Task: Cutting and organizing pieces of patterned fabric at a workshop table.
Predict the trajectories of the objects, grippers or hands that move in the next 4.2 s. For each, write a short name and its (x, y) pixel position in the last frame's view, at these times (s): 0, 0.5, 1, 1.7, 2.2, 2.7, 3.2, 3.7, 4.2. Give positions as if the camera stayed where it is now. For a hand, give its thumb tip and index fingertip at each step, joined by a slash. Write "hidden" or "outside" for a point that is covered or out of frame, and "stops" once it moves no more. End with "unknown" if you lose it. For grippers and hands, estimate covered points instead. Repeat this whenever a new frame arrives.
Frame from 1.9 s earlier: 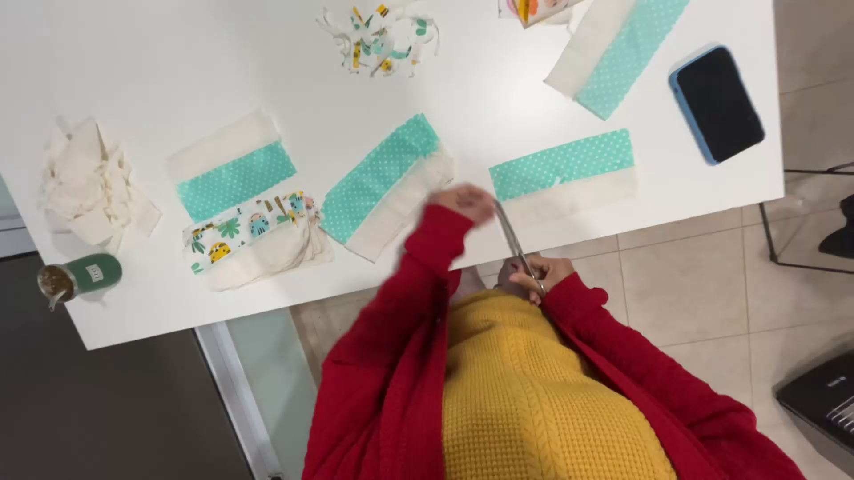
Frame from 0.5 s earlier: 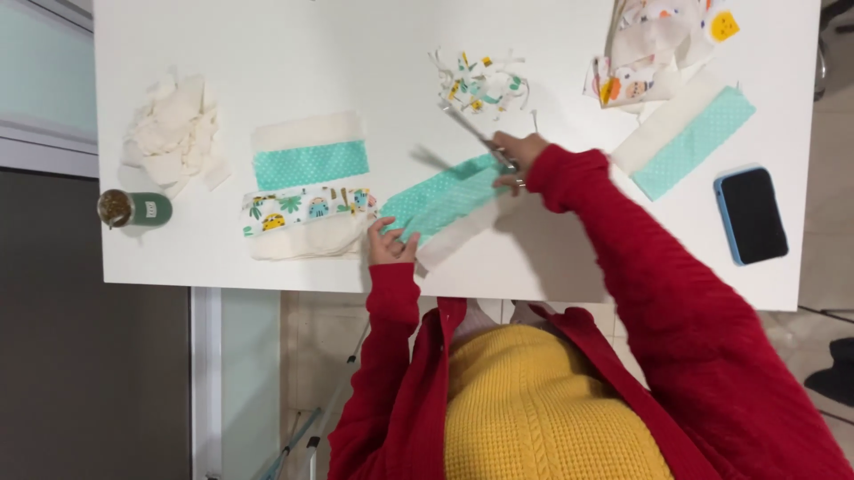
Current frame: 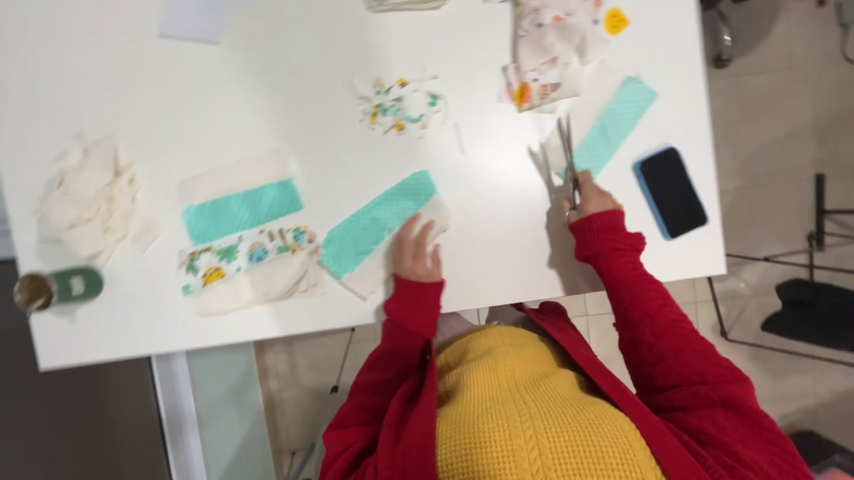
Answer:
metal scissors: (570, 167) (637, 238) (678, 250) (588, 267) (577, 201) (558, 218) (550, 264) (527, 300) (506, 294)
teal dotted and cream fabric piece: (600, 124) (580, 182) (544, 233) (529, 228) (532, 227) (525, 233) (549, 216) stops
left hand: (430, 245)/(425, 223) (539, 231)/(552, 224) (494, 221)/(490, 214) (483, 281)/(505, 261) (500, 282)/(522, 263) (493, 267)/(506, 244) (477, 228)/(478, 213) (474, 260)/(473, 260) (495, 258)/(493, 260)
right hand: (563, 200)/(574, 178) (606, 255)/(614, 256) (644, 258)/(660, 262) (573, 284)/(582, 283) (575, 231)/(572, 213) (563, 247)/(558, 230) (540, 286)/(543, 278) (520, 323)/(520, 328) (496, 315)/(499, 319)

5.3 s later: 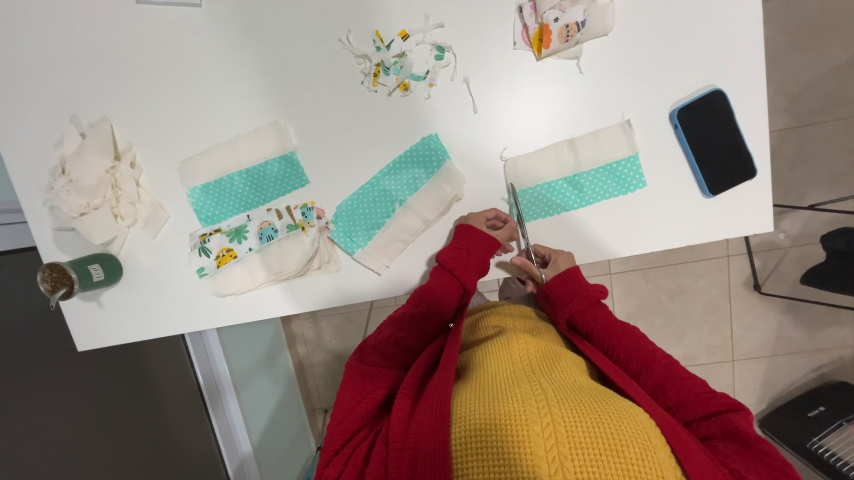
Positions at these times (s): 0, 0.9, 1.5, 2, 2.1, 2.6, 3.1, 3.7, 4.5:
metal scissors: (524, 237) (524, 221) (523, 226) (520, 215) (520, 216) (521, 216) (522, 209) (527, 221) (579, 231)
left hand: (514, 223)/(514, 224) (505, 185)/(498, 186) (507, 178)/(502, 182) (508, 187)/(504, 184) (509, 185)/(504, 183) (494, 149)/(501, 136) (498, 147)/(495, 149) (495, 151)/(497, 142) (530, 198)/(507, 147)
right hand: (512, 258)/(519, 268) (514, 244)/(518, 251) (512, 248)/(518, 254) (510, 236)/(513, 243) (509, 237)/(512, 243) (513, 239)/(516, 246) (513, 229)/(514, 238) (522, 243)/(522, 252) (564, 255)/(571, 265)

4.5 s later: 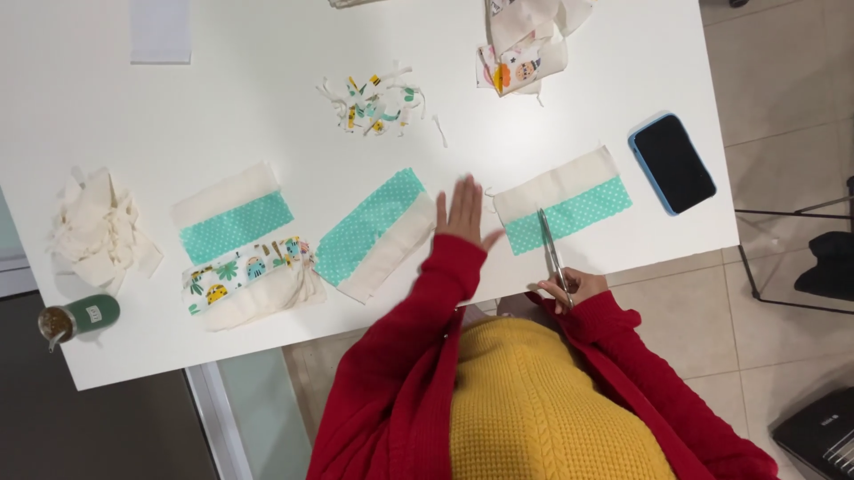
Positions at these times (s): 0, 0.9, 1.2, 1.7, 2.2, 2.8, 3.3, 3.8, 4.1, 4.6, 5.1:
metal scissors: (554, 260) (585, 273) (578, 252) (621, 275) (585, 284) (637, 301) (593, 277) stops
teal dotted and cream fabric piece: (560, 200) (560, 200) (548, 208) (528, 217) stops
left hand: (505, 231)/(479, 185) (477, 165)/(461, 133) (512, 253)/(510, 220) (526, 265)/(545, 236) (541, 278)/(539, 236) stops
right hand: (541, 284)/(549, 293) (567, 300)/(576, 308) (567, 279)/(581, 284) (601, 295)/(608, 300) (569, 306)/(572, 314) (614, 320)/(611, 328) (576, 298)/(579, 306) (575, 298)/(584, 307) (572, 294)/(582, 304) (575, 295)/(586, 306) (578, 296)/(588, 308)

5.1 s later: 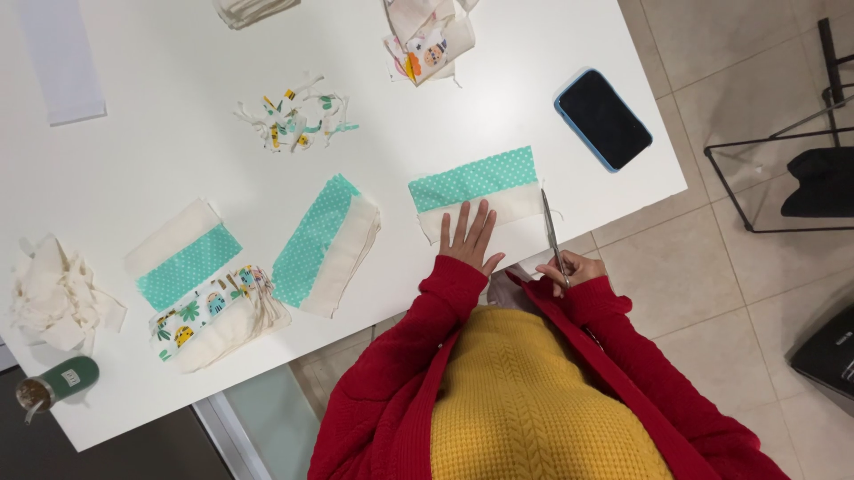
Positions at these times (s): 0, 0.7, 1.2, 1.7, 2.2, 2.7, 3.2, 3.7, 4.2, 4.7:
metal scissors: (554, 240) (650, 219) (620, 197) (549, 183) (473, 200) (357, 187) (351, 188) (385, 189) (417, 193) (409, 196)
teal dotted and cream fabric piece: (475, 195) (475, 195) (475, 195) (472, 206) (407, 229) (296, 255) (311, 244) hidden hidden hidden
stack of teal and cream fabric pieces: hidden hidden hidden hidden hidden (306, 258) (315, 244) (328, 244) (153, 247) (166, 264)
left hand: (502, 252)/(491, 209) (547, 195)/(551, 194) (363, 122)/(354, 97) (430, 224)/(419, 228) (399, 251)/(391, 246) (302, 311)/(277, 292) (327, 270)/(280, 273) (323, 259)/(290, 254) (160, 243)/(133, 222) (124, 280)/(96, 266)
right hand: (537, 267)/(550, 277) (628, 249)/(627, 250) (608, 234)/(608, 235) (531, 213)/(537, 201) (461, 228)/(463, 223) (346, 225)/(361, 196) (352, 226)/(362, 194) (373, 225)/(386, 208) (401, 227)/(414, 214) (392, 228)/(405, 215)

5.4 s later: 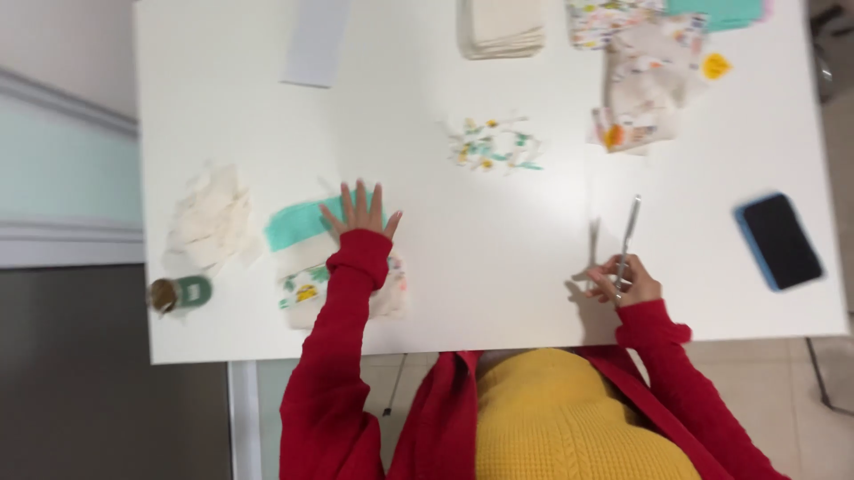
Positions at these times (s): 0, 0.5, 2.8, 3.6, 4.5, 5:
metal scissors: (626, 251) (746, 285) outside hidden outside (739, 199)
chain of colorful printed fabric pieces: (651, 83) (662, 96) (829, 231) (817, 148) (710, 133) (679, 147)
left hand: (400, 218)/(379, 189) (634, 120)/(606, 79) (756, 278)/(782, 285) (521, 379)/(609, 367) (575, 293)/(595, 271) (527, 274)/(523, 262)
right hand: (593, 273)/(604, 268) (710, 302)/(718, 301) outside (769, 103)/(770, 61) outside (718, 179)/(711, 179)

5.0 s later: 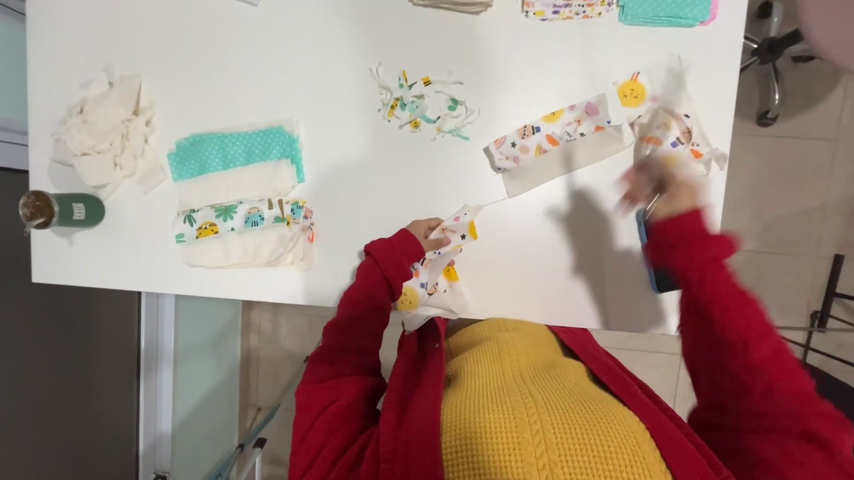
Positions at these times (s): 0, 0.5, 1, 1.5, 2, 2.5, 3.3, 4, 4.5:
metal scissors: (654, 197) (527, 228) (523, 202) (696, 184) (721, 228) (686, 300) (498, 321) (555, 277) (487, 260)
sun and rainbow print fabric piece: hidden (423, 301) (421, 296) (463, 281) (433, 257) (447, 258) (428, 264) (461, 282) (431, 272)
sun print and cream fabric piece: hidden (460, 243) (475, 246) (544, 217) (608, 216) (579, 256) (555, 269) (570, 264) (570, 259)
left hand: (449, 243)/(449, 230) (452, 252)/(455, 237) (458, 246)/(471, 232) (462, 312)/(497, 287) (414, 283)/(421, 253) (406, 287)/(418, 280) (397, 302)/(417, 284) (429, 293)/(443, 280) (401, 261)/(402, 241)
right hand: (640, 173)/(635, 172) (521, 251)/(522, 256) (499, 241)/(512, 233) (600, 219)/(640, 215) (659, 230)/(685, 236) (647, 300)/(658, 303) (487, 344)/(490, 349) (537, 298)/(544, 286) (475, 282)/(480, 277)

